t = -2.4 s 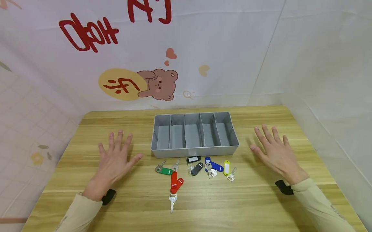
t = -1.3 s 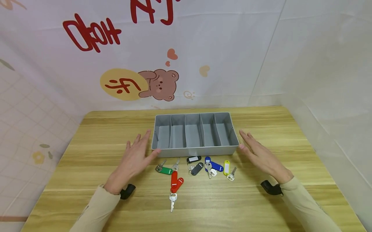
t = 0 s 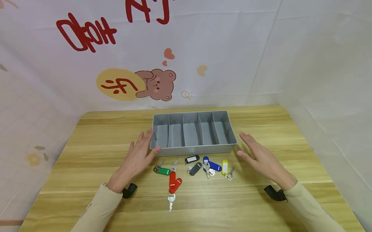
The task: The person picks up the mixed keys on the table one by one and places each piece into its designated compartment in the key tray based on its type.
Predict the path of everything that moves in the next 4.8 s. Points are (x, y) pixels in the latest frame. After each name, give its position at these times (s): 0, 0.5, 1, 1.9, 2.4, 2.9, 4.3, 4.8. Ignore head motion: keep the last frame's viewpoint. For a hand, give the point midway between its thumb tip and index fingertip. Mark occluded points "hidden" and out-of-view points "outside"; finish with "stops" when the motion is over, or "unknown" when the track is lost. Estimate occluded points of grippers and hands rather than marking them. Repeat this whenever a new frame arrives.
key with yellow tag: (227, 169) (227, 169) (227, 169) (226, 168) (226, 169) (226, 168) (226, 169) (228, 158)
right hand: (241, 144) (237, 156) (232, 166) (226, 176) (227, 177) (230, 175) (232, 166) (233, 157)

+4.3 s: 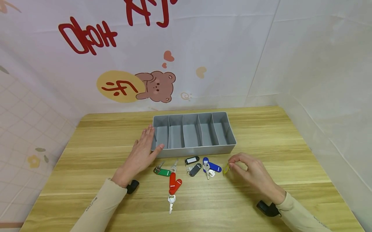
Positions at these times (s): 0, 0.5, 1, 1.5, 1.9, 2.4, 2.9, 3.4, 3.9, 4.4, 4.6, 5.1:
key with yellow tag: (226, 169) (227, 159) (227, 150) (225, 144) (225, 138) (226, 134) (226, 132) (223, 132) (222, 133) (222, 139) stops
right hand: (231, 166) (232, 157) (231, 149) (230, 140) (230, 135) (231, 130) (229, 128) (227, 127) (226, 128) (227, 123) (228, 123) (228, 131)

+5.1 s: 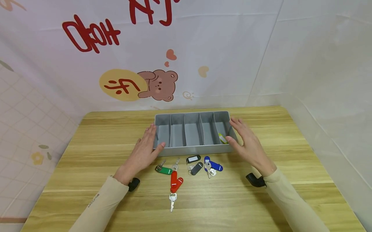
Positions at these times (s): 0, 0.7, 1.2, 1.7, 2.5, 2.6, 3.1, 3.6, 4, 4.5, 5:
right hand: (229, 130) (224, 145) (218, 155) (211, 160) (206, 161) (205, 161) (204, 162) (204, 163) (205, 165) (209, 164) (212, 162)

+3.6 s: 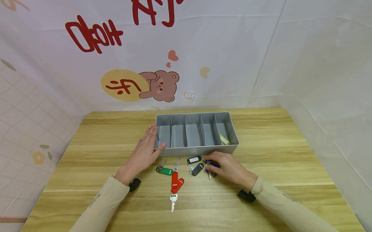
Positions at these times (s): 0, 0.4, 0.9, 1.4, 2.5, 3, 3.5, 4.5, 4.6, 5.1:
key with blue tag: (209, 164) (210, 165) (212, 167) (213, 163) (214, 151) (216, 140) (215, 135) (212, 134) stops
right hand: (205, 164) (206, 166) (210, 165) (213, 163) (217, 148) (220, 137) (219, 132) (214, 129) stops

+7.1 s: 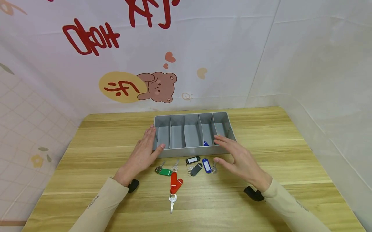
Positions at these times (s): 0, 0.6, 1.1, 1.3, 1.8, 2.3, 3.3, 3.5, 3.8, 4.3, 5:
right hand: (215, 152) (213, 162) (212, 165) (212, 166) (210, 169) (209, 169) (210, 172) (210, 172) (211, 173) (212, 172) (214, 168)

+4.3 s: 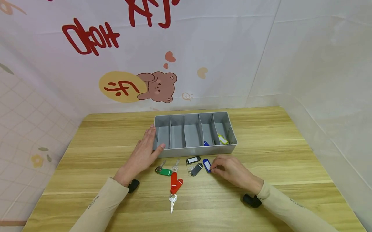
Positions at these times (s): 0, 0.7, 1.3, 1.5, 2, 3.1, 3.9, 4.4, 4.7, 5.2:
key with blue tag: (207, 166) (209, 165) (214, 166) (213, 164) (215, 157) (218, 139) (216, 133) (213, 133) (212, 133) (209, 135)
right hand: (212, 172) (214, 168) (216, 164) (216, 163) (218, 156) (223, 136) (218, 128) (216, 128) (214, 129) (211, 131)

